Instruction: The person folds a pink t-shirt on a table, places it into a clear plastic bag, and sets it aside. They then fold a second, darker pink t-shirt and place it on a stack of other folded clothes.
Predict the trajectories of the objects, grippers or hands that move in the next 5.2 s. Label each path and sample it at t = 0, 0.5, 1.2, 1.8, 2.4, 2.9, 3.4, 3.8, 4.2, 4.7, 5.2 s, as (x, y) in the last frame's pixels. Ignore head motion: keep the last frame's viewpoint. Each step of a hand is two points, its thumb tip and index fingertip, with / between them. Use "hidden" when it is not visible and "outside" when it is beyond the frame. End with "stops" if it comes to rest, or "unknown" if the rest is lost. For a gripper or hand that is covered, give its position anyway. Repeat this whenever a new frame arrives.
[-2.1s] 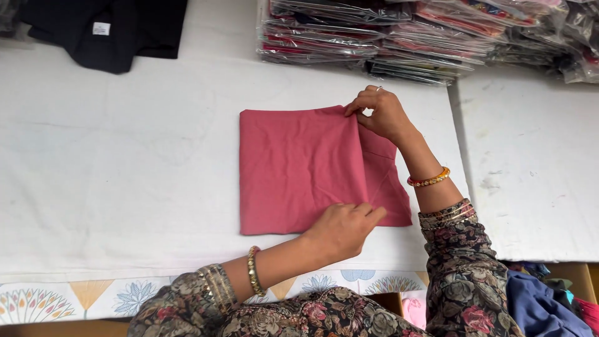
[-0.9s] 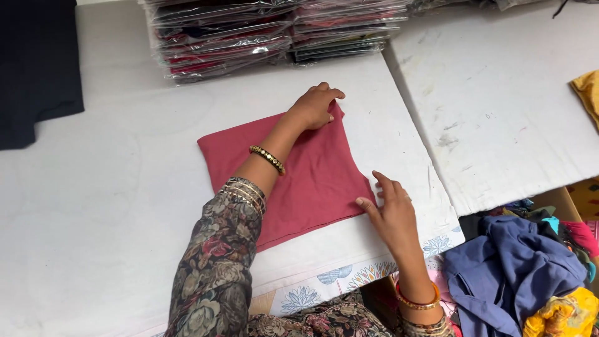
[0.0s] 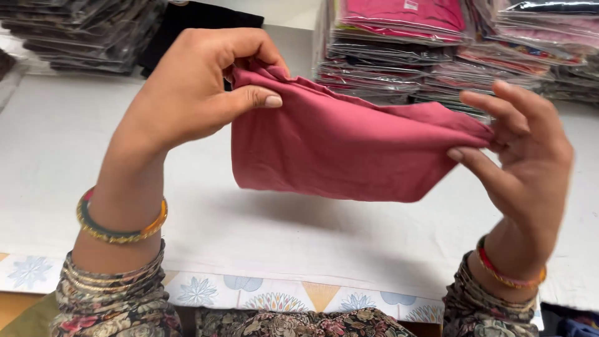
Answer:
dark pink t-shirt: (348, 145) (316, 105) (292, 162) (296, 166) (294, 168) (297, 160) (294, 164) (298, 161) stops
left hand: (281, 100)/(277, 78) (235, 122)/(241, 116) (248, 132)/(245, 125) (247, 101)/(242, 94) (250, 109)/(244, 93) (253, 108)/(249, 95) (246, 135)/(235, 114) (232, 194)/(235, 196) (241, 209)/(236, 207) (241, 190)/(239, 189) (250, 180)/(239, 192)
right hand: (449, 147)/(487, 86) (376, 121)/(382, 88) (355, 126)/(353, 117) (344, 104)/(340, 102) (336, 111)/(342, 103) (342, 130)/(348, 114) (345, 179)/(359, 146) (285, 235)/(278, 213) (254, 214)/(257, 208) (251, 219)/(254, 211) (345, 185)/(351, 168)

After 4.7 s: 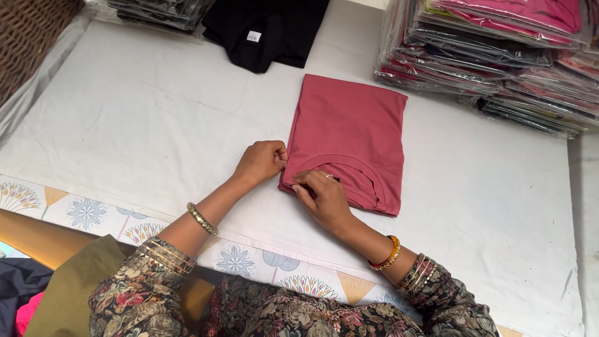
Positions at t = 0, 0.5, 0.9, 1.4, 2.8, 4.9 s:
left hand: (283, 162)/(282, 161) (293, 153)/(281, 164) (304, 131)/(291, 142) (305, 113)/(297, 108) (312, 116)/(314, 99) (325, 216)/(338, 180)
right hand: (294, 190)/(297, 183) (391, 172)/(401, 155) (389, 178)/(404, 156) (387, 184)/(399, 159) (385, 136)/(392, 117) unknown

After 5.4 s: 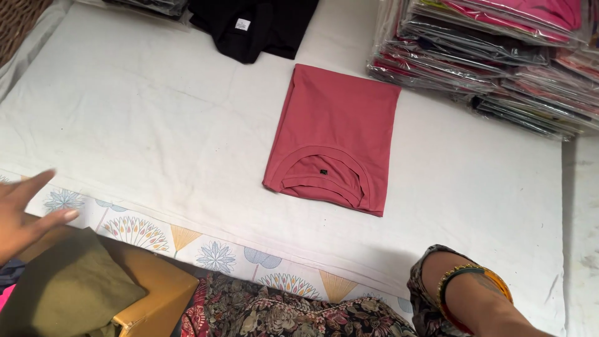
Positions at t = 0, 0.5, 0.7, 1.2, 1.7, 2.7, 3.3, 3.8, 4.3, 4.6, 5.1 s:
dark pink t-shirt: (334, 139) (334, 139) (334, 139) (337, 140) (338, 136) outside (270, 2) outside outside outside outside
left hand: (83, 217)/(53, 182) (179, 214)/(178, 183) (256, 171)/(258, 150) (292, 160)/(282, 138) (289, 161)/(298, 147) outside (211, 16)/(215, 13) (218, 16)/(217, 13) (273, 27)/(266, 0) (294, 59)/(306, 29) (311, 21)/outside

